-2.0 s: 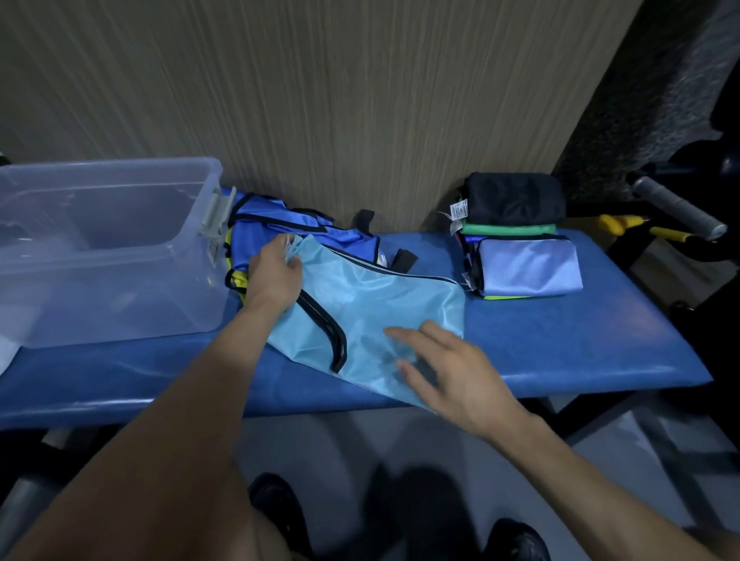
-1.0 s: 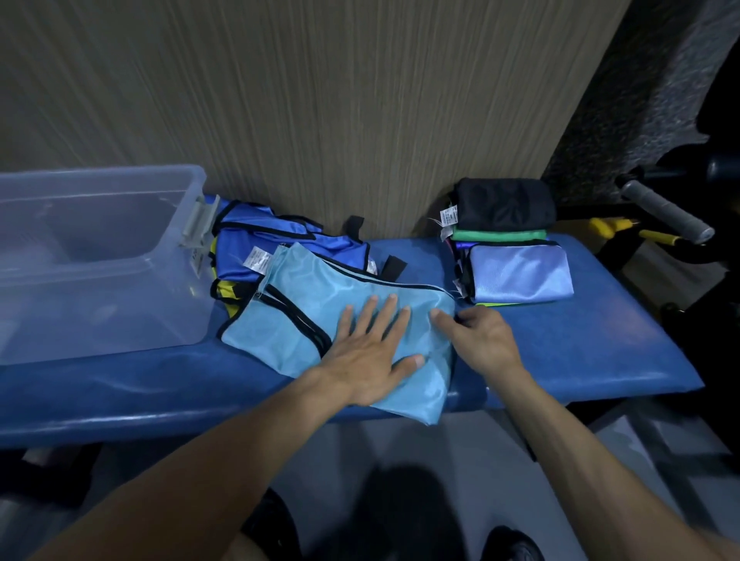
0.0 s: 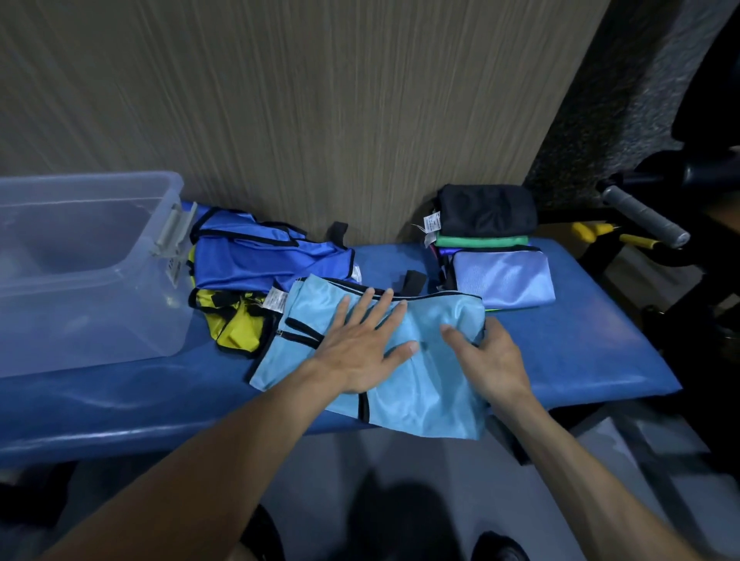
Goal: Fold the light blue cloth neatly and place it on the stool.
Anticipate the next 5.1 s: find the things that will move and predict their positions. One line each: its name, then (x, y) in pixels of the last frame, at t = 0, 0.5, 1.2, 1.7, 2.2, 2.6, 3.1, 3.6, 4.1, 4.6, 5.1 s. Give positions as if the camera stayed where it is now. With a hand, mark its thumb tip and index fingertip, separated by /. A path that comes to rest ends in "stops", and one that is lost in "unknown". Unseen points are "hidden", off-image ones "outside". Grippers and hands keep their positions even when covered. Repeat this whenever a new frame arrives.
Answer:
light blue cloth with black trim: (387, 364) (415, 356) (347, 371) (347, 336) (347, 341) (343, 341) (344, 339) (343, 332) (361, 344) (379, 301) (358, 322)
left hand: (414, 345)/(402, 301) (417, 343)/(412, 299) (326, 272)/(342, 298) (325, 291)/(327, 293) (314, 360)/(306, 336) (291, 388)/(297, 372) (319, 427)/(340, 373) (313, 396)/(318, 357) (318, 363)/(333, 350) (335, 230)/(339, 237) (326, 273)/(313, 285)
right hand: (444, 323)/(459, 330) (480, 301)/(476, 316) (309, 314)/(330, 306) (341, 415)/(342, 382) (356, 408)/(354, 387) (353, 421)/(352, 388) (367, 426)/(354, 390) (379, 367)/(377, 368) (393, 388)/(382, 377) (401, 263)/(400, 270) (398, 332)/(397, 311)

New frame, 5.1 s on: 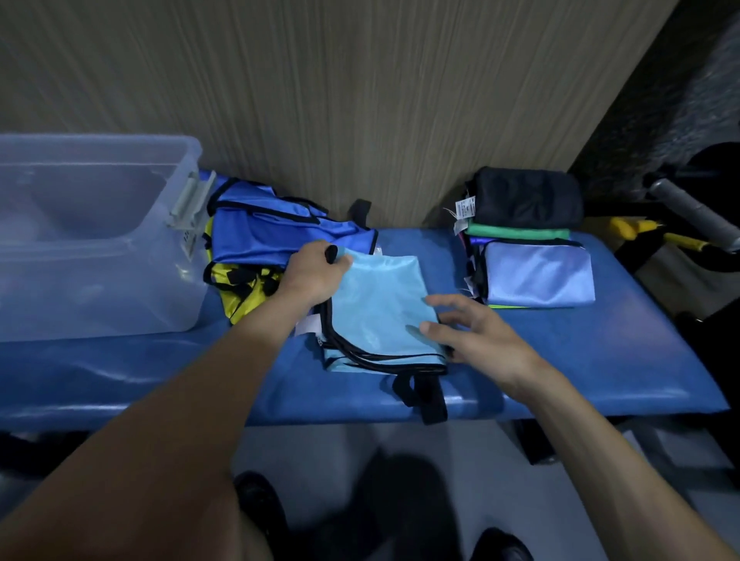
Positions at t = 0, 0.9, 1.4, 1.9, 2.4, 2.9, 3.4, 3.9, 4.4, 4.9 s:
left hand: (348, 255)/(332, 267) (414, 342)/(429, 334) (416, 358)/(434, 341) (410, 373)/(439, 350) (410, 375)/(439, 355) (414, 383)/(422, 364) (401, 378)/(405, 357) (338, 374)/(358, 334) (338, 347)/(355, 325) (341, 381)/(347, 322)
right hand: (422, 325)/(423, 302) (401, 416)/(432, 393) (403, 436)/(428, 434) (414, 451)/(426, 444) (440, 394)/(443, 390) (415, 327)/(417, 338) (415, 333)/(421, 342) (402, 377)/(422, 347) (424, 383)/(419, 350) (431, 356)/(418, 335)

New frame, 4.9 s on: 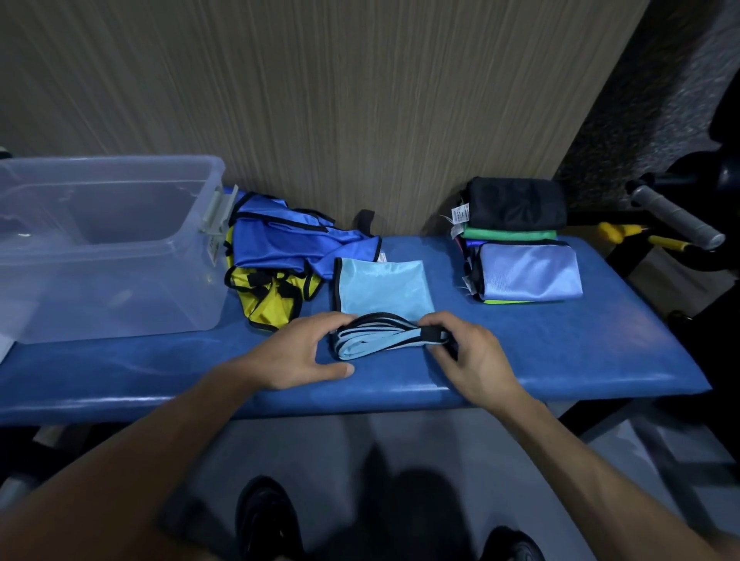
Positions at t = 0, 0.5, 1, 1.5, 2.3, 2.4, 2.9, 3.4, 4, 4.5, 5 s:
light blue cloth with black trim: (384, 308) (401, 324) (397, 317) stops
left hand: (353, 370)/(357, 318) (361, 318)/(362, 324) (358, 287)/(338, 309) (361, 296)/(360, 280) (357, 268)/(372, 268) (355, 267)/(370, 269) (374, 292)/(374, 290) (380, 282)/(376, 288) (381, 289)/(374, 292) (378, 294)/(369, 294) (372, 284)/(372, 285)
right hand: (434, 346)/(422, 327) (444, 331)/(441, 316) (441, 298)/(444, 298) (440, 307)/(430, 302) (435, 306)/(421, 302) (435, 306)/(421, 300) (440, 308)/(429, 298) (430, 299)/(429, 302) (430, 296)/(432, 304) (430, 295)/(431, 301) (443, 299)/(440, 295)

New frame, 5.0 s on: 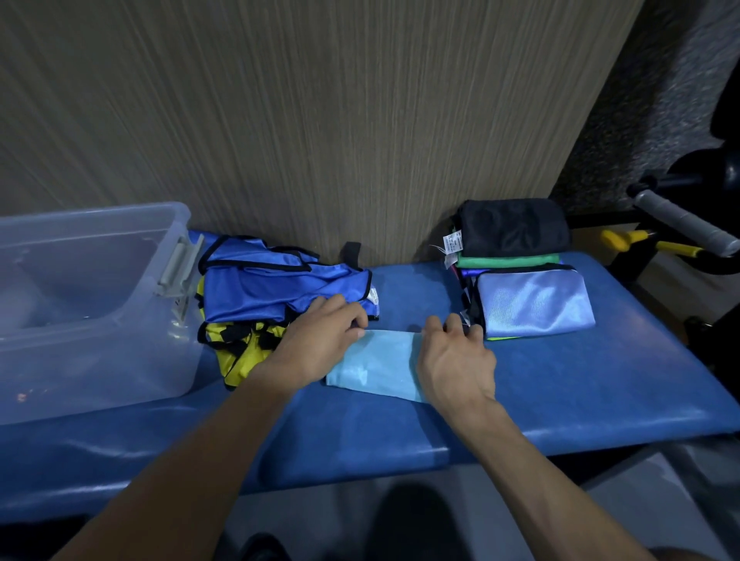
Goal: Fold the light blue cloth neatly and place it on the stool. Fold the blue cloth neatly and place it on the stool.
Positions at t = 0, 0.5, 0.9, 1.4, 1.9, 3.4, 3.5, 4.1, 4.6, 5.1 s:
light blue cloth with black trim: (385, 363) (397, 365) (429, 368) (518, 306) (532, 286) (522, 287) (522, 288) (529, 286) (537, 291) (537, 291)
left hand: (361, 327)/(361, 329) (358, 339)/(370, 335) (396, 355)/(391, 372) (488, 269)/(486, 277) (521, 264)/(527, 255) (535, 328)/(533, 283) (524, 331)/(530, 284) (520, 342)/(536, 285) (481, 317)/(476, 274) (290, 309)/(279, 278)
right hand: (440, 340)/(437, 334) (427, 316)/(439, 332) (452, 304)/(459, 311) (570, 262)/(578, 266) (571, 247)/(573, 253) (553, 279)/(554, 262) (552, 276)/(554, 261) (557, 271)/(562, 252) (494, 271)/(495, 250) (368, 337)/(362, 313)

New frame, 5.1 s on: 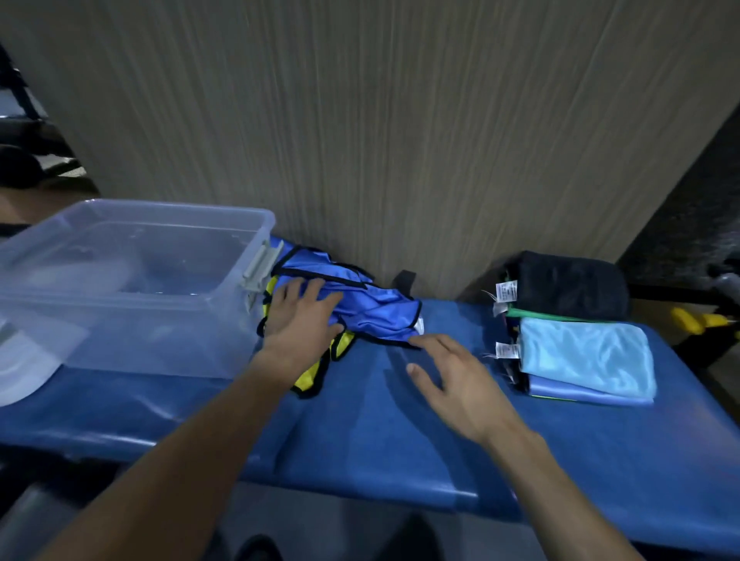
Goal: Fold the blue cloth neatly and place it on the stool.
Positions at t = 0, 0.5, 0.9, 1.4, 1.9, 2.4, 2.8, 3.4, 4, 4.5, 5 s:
royal blue cloth with black trim: (349, 296) (390, 312) (390, 334) (383, 373) (373, 365) (360, 371) (349, 368) (367, 334) (398, 335) (428, 342) (419, 349)
left hand: (341, 323)/(336, 292) (362, 217)/(377, 224) (355, 229)/(358, 205) (382, 399)/(379, 349) (350, 294)/(359, 277) (356, 276)/(376, 270) (348, 319)/(347, 304) (342, 264)/(341, 279) (348, 243)/(373, 252) (431, 361)/(417, 354) (415, 297)/(417, 285)
right hand: (412, 364)/(409, 340) (406, 383)/(444, 299) (470, 327)/(443, 320) (433, 383)/(433, 365) (440, 359)/(456, 329) (343, 413)/(392, 331) (495, 329)/(479, 305) (416, 335)/(445, 304) (436, 347)/(423, 354) (476, 316)/(436, 343) (464, 317)/(483, 281)

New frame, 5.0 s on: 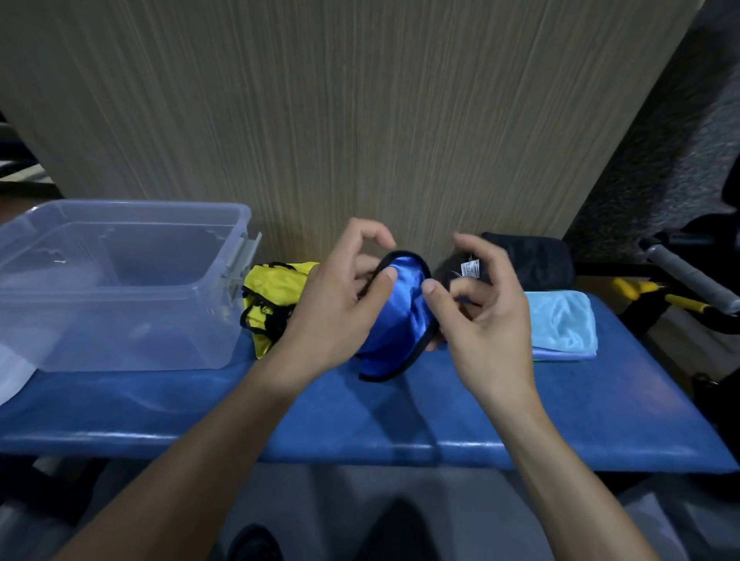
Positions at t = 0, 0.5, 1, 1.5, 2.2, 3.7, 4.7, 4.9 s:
royal blue cloth with black trim: (397, 315) (390, 334) (381, 337) (373, 311) (385, 250) (327, 272) (352, 316) (350, 367)
left hand: (390, 270)/(392, 258) (399, 298)/(396, 277) (388, 301)/(389, 300) (396, 242)/(359, 269) (267, 259)/(166, 271) outside (155, 84)/(161, 109) (340, 89)/(332, 134)
right hand: (433, 284)/(448, 251) (415, 301)/(408, 279) (398, 305)/(404, 300) (409, 197)/(420, 200) outside outside (545, 136)/(546, 117) (396, 102)/(406, 80)

